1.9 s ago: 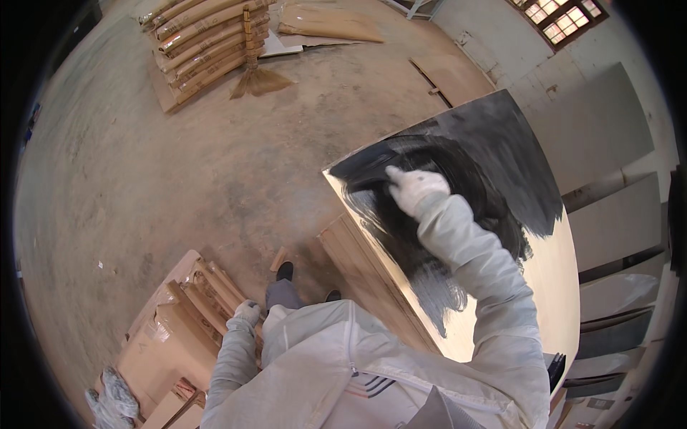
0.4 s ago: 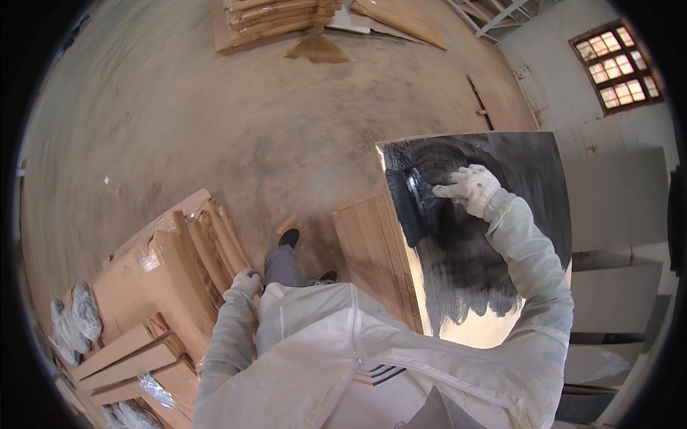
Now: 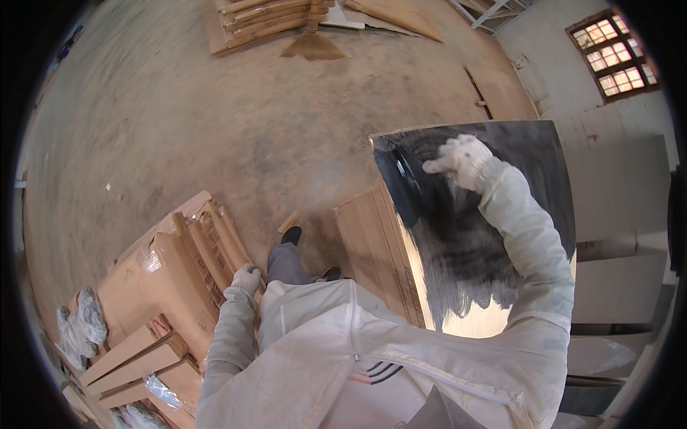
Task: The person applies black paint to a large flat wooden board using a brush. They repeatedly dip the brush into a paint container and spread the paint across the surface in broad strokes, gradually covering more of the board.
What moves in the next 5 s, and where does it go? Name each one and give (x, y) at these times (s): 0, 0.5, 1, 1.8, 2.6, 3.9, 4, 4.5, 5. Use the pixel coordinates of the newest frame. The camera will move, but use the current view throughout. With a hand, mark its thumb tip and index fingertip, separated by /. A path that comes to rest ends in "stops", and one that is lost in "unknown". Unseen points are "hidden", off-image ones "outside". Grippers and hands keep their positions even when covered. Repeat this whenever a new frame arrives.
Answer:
wide black paint brush: (406, 180) (410, 209) (423, 202) (445, 306) (451, 354) (450, 346) (458, 336) (467, 358) (463, 302)
left hand: (257, 269)/(255, 267) (259, 280)/(257, 278) (277, 293)/(275, 286) (309, 357)/(307, 348) (324, 366)/(323, 358) (325, 367)/(325, 358) (327, 369)/(327, 360) (343, 366)/(342, 357) (351, 316)/(355, 306)
right hand: (450, 169)/(431, 167) (458, 200)/(436, 195) (458, 201)/(445, 189) (480, 304)/(465, 300) (484, 351)/(470, 350) (482, 345)/(467, 340) (489, 336)/(475, 330) (498, 359)/(483, 354) (490, 305)/(478, 298)

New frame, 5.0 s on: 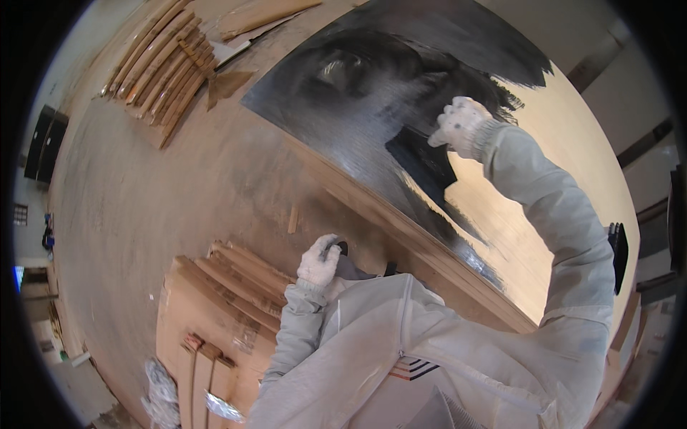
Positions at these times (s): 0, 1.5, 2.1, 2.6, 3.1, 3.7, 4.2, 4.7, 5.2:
wide black paint brush: (423, 158) (427, 165) (434, 180) (432, 186) (411, 208) (423, 222) (466, 234) (481, 251) (483, 238)
left hand: (335, 247)/(335, 236) (402, 177)/(399, 167) (412, 195)/(409, 180) (413, 202)/(409, 184) (384, 233)/(379, 213) (399, 252)/(395, 227) (441, 262)/(441, 238) (456, 278)/(456, 251) (465, 252)/(458, 239)
right hand: (453, 139)/(436, 143) (445, 296)/(440, 284) (424, 295)/(423, 288) (428, 294)/(429, 286) (434, 295)/(433, 289) (431, 296)/(431, 288) (433, 298)/(432, 292) stops

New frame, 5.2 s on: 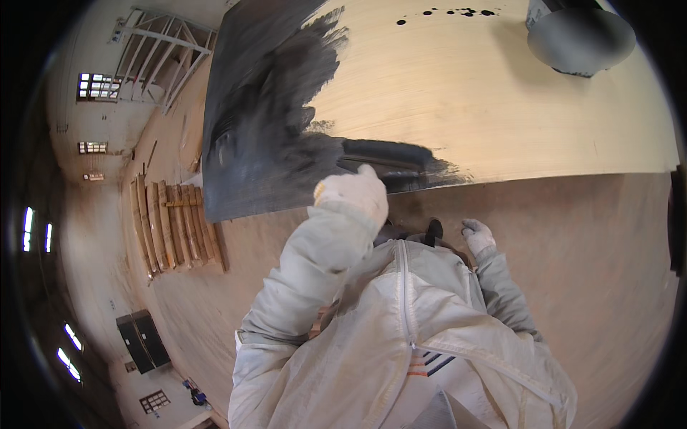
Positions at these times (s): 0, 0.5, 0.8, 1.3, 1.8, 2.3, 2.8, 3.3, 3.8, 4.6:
wide black paint brush: (384, 161) (400, 184) (387, 191) (397, 184) (365, 166) (398, 138) (423, 140) (429, 157) (427, 158) (411, 162)
left hand: (369, 192)/(362, 184) (382, 228)/(373, 202) (366, 234)/(359, 206) (377, 222)/(370, 206) (335, 196)/(323, 178) (352, 133)/(362, 120) (387, 103)/(407, 100) (409, 109)/(428, 115) (407, 112)/(425, 116) (394, 107)/(405, 115)
right hand: (464, 229)/(461, 221) (461, 236)/(459, 228) (462, 235)/(460, 227) (465, 238)/(464, 230) (469, 240)/(466, 231) (468, 238)/(468, 229) (449, 268)/(452, 260) (438, 279)/(444, 272) (450, 278)/(454, 271) (455, 268)/(458, 261)

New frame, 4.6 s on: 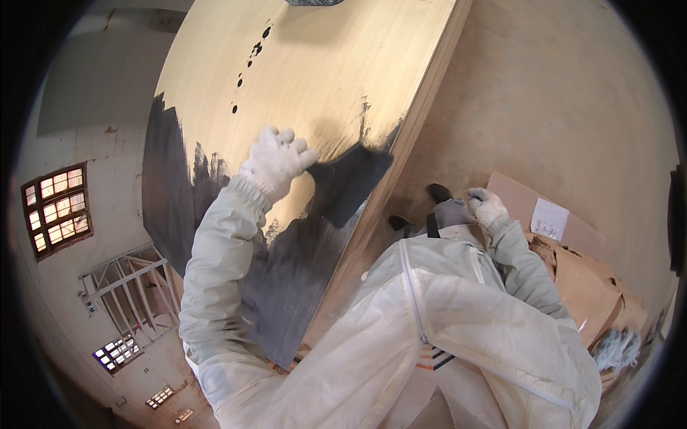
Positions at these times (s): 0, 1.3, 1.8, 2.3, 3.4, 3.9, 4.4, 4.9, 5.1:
wide black paint brush: (346, 182) (271, 291) (261, 314) (259, 316) (231, 285) (207, 255) (207, 232) (209, 211) (196, 200)
left hand: (291, 166)/(303, 162) (290, 315)/(275, 309) (272, 331)/(271, 330) (266, 336)/(267, 334) (236, 305)/(234, 299) (209, 277)/(209, 270) (204, 255)/(202, 246) (201, 229)/(199, 230) (193, 219)/(192, 221)
right hand: (472, 199)/(469, 192) (453, 160)/(447, 155) (462, 162)/(457, 154) (450, 156)/(445, 151) (456, 172)/(452, 167) (469, 179)/(465, 172) (482, 194)/(478, 183) (495, 188)/(493, 179) (485, 168)/(480, 161)

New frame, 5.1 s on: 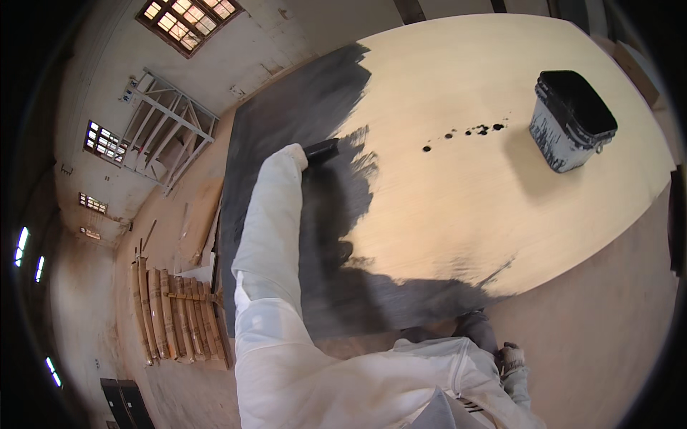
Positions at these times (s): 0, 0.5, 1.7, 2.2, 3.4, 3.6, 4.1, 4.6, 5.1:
wide black paint brush: (320, 152) (345, 156) (471, 250) (567, 156) hidden hidden hidden (615, 107) (623, 95)
square paint bucket: (572, 121) (572, 121) (572, 121) (572, 121) (584, 118) (594, 116) (609, 114) stops
left hand: (302, 161)/(298, 160) (328, 170)/(324, 170) (472, 282)/(451, 261) (583, 272)/(580, 243) (574, 129)/(572, 133) (589, 126)/(582, 129) (618, 132)/(604, 135) (622, 141)/(605, 137) (582, 201)/(565, 183)
right hand: (504, 349)/(505, 342) (542, 328)/(540, 323) (512, 299)/(502, 285) (577, 227)/(558, 215) (610, 114)/(605, 112) (609, 115)/(602, 112) (617, 118)/(612, 115) (630, 106)/(622, 100) (641, 89)/(634, 83)

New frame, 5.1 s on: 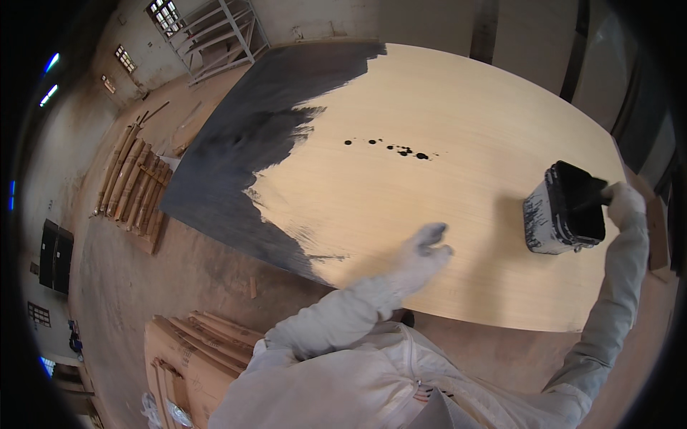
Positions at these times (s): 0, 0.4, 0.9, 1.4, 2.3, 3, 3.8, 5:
wide black paint brush: (588, 196) (519, 155) (414, 141) (353, 123) (366, 163) (355, 193) (324, 144) (317, 105)
left hand: (447, 250)/(442, 226) (236, 244)/(234, 231) (242, 316)/(242, 312) (265, 330)/(267, 329) (278, 324)/(281, 323) (280, 335)/(283, 334) (279, 345)/(281, 344) (264, 344)/(266, 344)
right hand: (616, 203)/(610, 192) (545, 183)/(544, 163) (425, 156)/(425, 145) (363, 130)/(368, 131) (378, 177)/(383, 188) (377, 219)/(379, 203) (340, 152)/(343, 147) (333, 106)/(335, 101)

